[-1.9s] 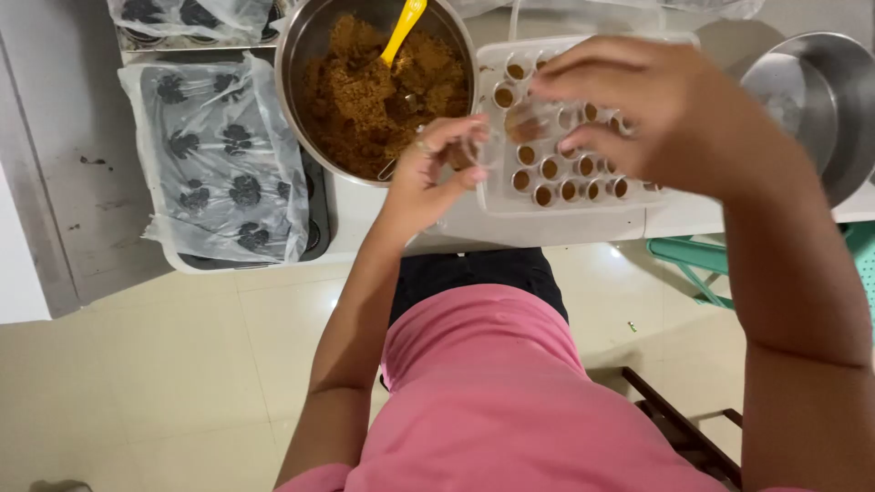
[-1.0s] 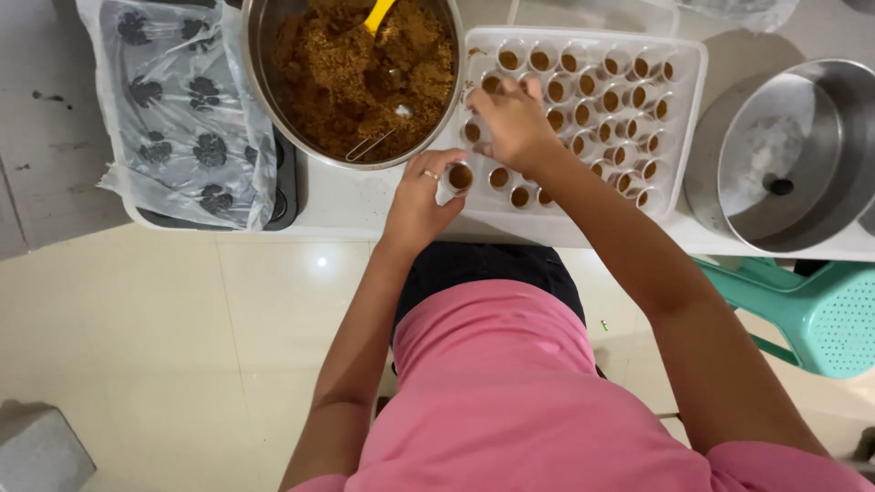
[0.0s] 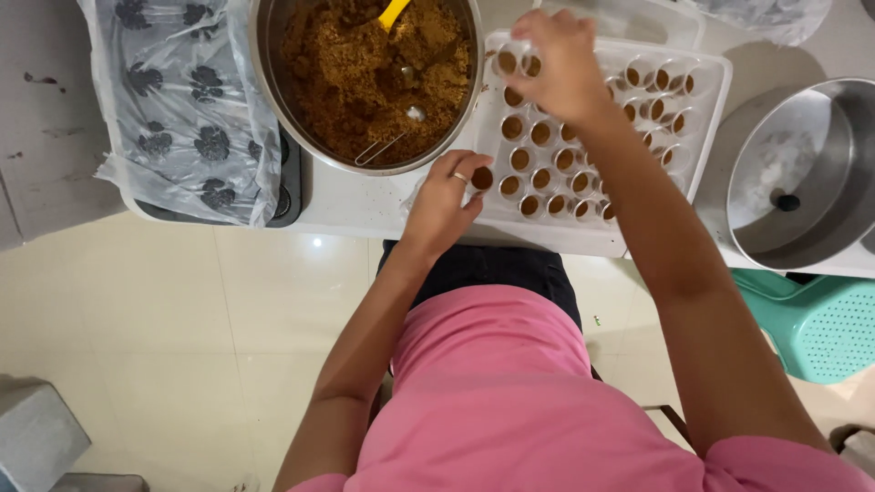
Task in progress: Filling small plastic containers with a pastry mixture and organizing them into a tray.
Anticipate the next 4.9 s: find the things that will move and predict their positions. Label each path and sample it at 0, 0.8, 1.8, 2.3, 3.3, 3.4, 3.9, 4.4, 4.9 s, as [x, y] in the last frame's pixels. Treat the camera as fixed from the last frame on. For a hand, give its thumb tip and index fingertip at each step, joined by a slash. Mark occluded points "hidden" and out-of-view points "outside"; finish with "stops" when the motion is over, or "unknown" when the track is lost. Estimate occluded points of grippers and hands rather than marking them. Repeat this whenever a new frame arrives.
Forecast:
small clear plastic cup: [480, 178] [469, 115] stops
small clear plastic cup: hidden hidden hidden [400, 217] [250, 160] [247, 156] [251, 141] [258, 141] [253, 129]
small clear plastic cup: hidden hidden hidden [398, 228] [249, 174] [245, 170] [250, 154] [257, 156] [253, 145]
small metal spoon: hidden hidden hidden hidden [380, 77] [375, 70] [380, 36] [400, 18] [400, 36]
left hand: [479, 200]/[487, 161] [478, 130]/[483, 115] [442, 141]/[452, 107] [403, 238]/[394, 195] [271, 173]/[250, 142] [269, 171]/[247, 140] [271, 155]/[249, 122] [275, 157]/[258, 123] [270, 153]/[251, 113]
right hand: [507, 73]/[515, 38] [532, 115]/[550, 90] [572, 167]/[591, 145] [417, 229]/[400, 209] [400, 77]/[407, 61] [376, 80]/[391, 65] [383, 26]/[393, 30] [391, 14]/[405, 21] [388, 35]/[404, 38]

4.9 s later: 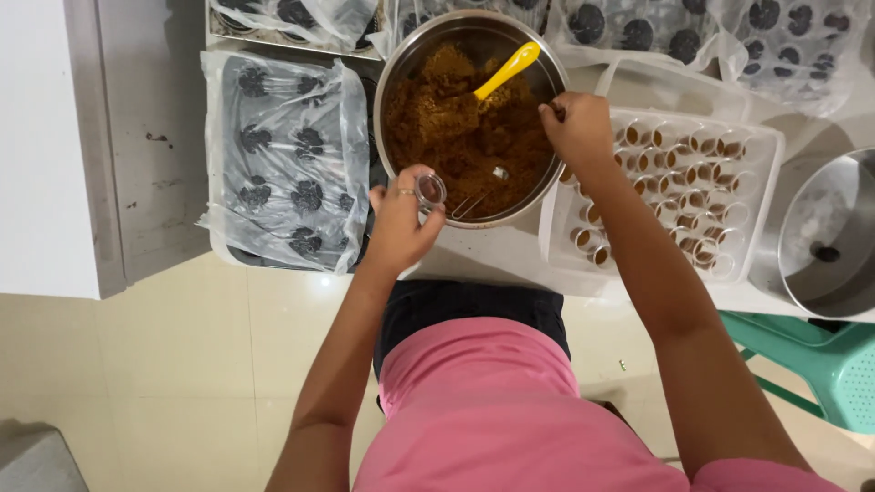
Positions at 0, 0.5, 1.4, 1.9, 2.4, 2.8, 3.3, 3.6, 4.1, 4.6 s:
small clear plastic cup: [429, 189] [423, 172] [438, 172] [441, 177] [396, 176] [416, 187] [459, 228] [485, 206] [403, 167] [404, 164]
small clear plastic cup: [427, 202] [418, 187] [434, 183] [437, 188] [413, 189] [413, 197] [441, 235] [421, 235] [416, 213] [418, 206]
small metal spoon: [551, 109] [532, 119] [493, 156] [471, 194] [512, 144] hidden hidden hidden [498, 147] [498, 158]
left hand: [442, 211]/[429, 174] [432, 194]/[421, 157] [447, 193]/[439, 156] [449, 202]/[444, 162] [399, 192]/[413, 158] [426, 210]/[430, 171] [474, 261]/[476, 217] [459, 252]/[447, 234] [444, 225]/[449, 190] [438, 206]/[437, 179]
right hand: [542, 108]/[553, 111] [532, 110]/[542, 115] [545, 143]/[543, 153] [494, 217]/[497, 207] [530, 150]/[537, 152] [483, 187]/[523, 112] [480, 254]/[454, 217] [493, 237]/[478, 194] [497, 174]/[508, 139] [521, 179]/[531, 170]

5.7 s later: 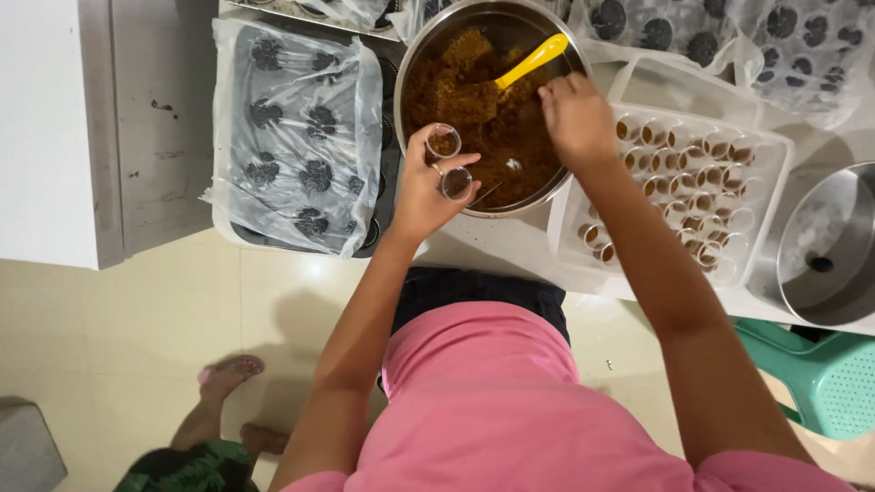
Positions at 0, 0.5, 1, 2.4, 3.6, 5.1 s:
small clear plastic cup: [442, 141] [445, 141] [444, 141] [444, 139] [491, 131] [553, 234]
small clear plastic cup: [455, 183] [458, 183] [457, 182] [466, 184] [510, 174] [509, 272]
small metal spoon: [539, 98] [557, 99] [552, 113] [568, 122] [561, 165] hidden
left hand: [474, 185]/[474, 157] [477, 185]/[477, 159] [475, 184]/[476, 160] [498, 176]/[479, 177] [531, 180]/[518, 161] [531, 308]/[525, 285]
right hand: [542, 93]/[551, 93] [563, 87]/[567, 99] [556, 101]/[559, 113] [585, 133]/[587, 132] [601, 147]/[592, 152] [556, 266]/[524, 231]

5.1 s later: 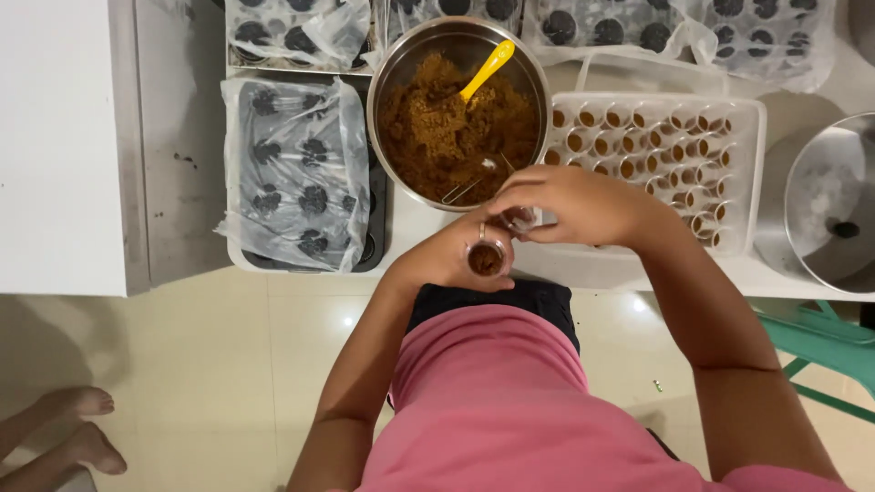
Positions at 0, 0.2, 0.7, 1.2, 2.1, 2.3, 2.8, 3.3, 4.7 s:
small clear plastic cup: [517, 217] [533, 199] [615, 191] [620, 175] [531, 158] [529, 158] [536, 165] [536, 157] [519, 152]
small clear plastic cup: [484, 258] [493, 223] [582, 205] [585, 183] [516, 172] [515, 173] [525, 182] [524, 170] [508, 164]
left hand: [509, 290]/[500, 269] [524, 247]/[513, 234] [607, 227]/[616, 174] [609, 202]/[599, 133] [538, 187]/[522, 131] [540, 188]/[527, 139] [557, 196]/[556, 173] [556, 169]/[534, 139] [536, 164]/[511, 135]
right hand: [524, 246]/[489, 217] [553, 220]/[535, 180] [631, 218]/[593, 177] [651, 191]/[601, 158] [551, 181]/[522, 137] [554, 177]/[523, 134] [559, 180]/[517, 154] [544, 190]/[517, 145] [525, 186]/[504, 144]

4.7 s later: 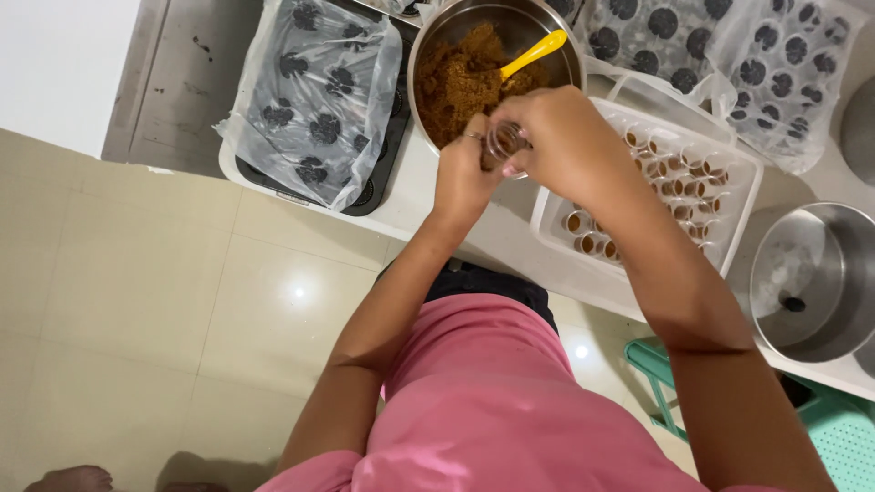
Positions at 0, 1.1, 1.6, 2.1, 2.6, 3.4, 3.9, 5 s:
small clear plastic cup: [506, 138] [524, 147] [534, 143] [531, 143] [537, 146] [526, 136] [512, 146] [604, 120]
small clear plastic cup: [494, 154] [513, 160] [518, 163] [517, 161] [519, 166] [506, 151] [500, 157] [510, 152]
left hand: [520, 160]/[502, 126] [545, 171]/[528, 124] [547, 178]/[527, 108] [545, 170]/[520, 121] [551, 182]/[548, 133] [533, 163]/[527, 134] [528, 166]/[521, 151] [524, 175]/[523, 129]
right hand: [505, 174]/[494, 128] [533, 175]/[512, 133] [548, 169]/[525, 124] [537, 173]/[523, 130] [554, 169]/[525, 131] [536, 157]/[514, 123] [519, 172]/[498, 131] [583, 140]/[596, 94]

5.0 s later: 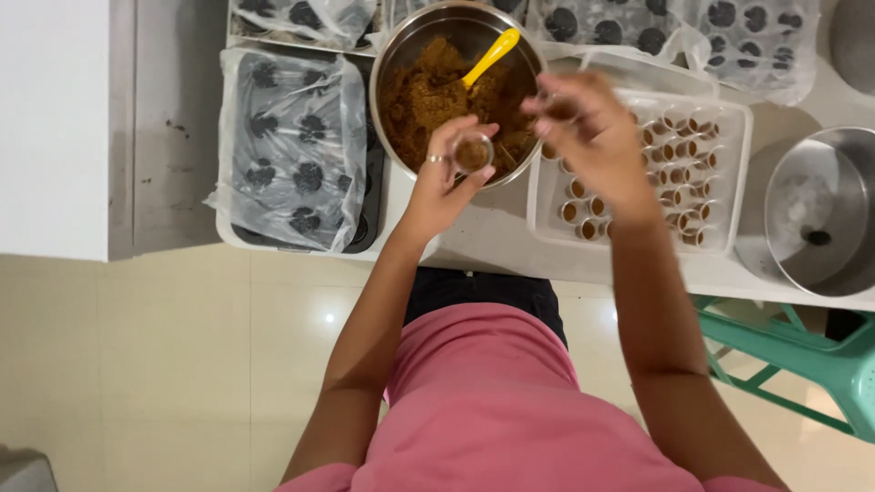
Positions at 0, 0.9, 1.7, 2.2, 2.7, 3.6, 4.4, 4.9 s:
small clear plastic cup: [552, 107] hidden hidden hidden [507, 128] [583, 111] [611, 109] [624, 113]
small clear plastic cup: [470, 153] [491, 146] [506, 137] [470, 127] [488, 150] [544, 128] [561, 124] [572, 128]
left hand: [489, 173]/[478, 128] [505, 171]/[513, 127] [516, 139]/[527, 116] [450, 109]/[487, 116] [470, 139]/[493, 119] [523, 124]/[550, 105] [555, 150]/[560, 100] [566, 151]/[575, 102]
right hand: [536, 130]/[538, 82] [470, 167]/[477, 138] [447, 172]/[464, 138] [454, 163]/[464, 103] [506, 161]/[483, 114] [589, 152]/[562, 100] [614, 151]/[609, 89] [626, 151]/[618, 87]

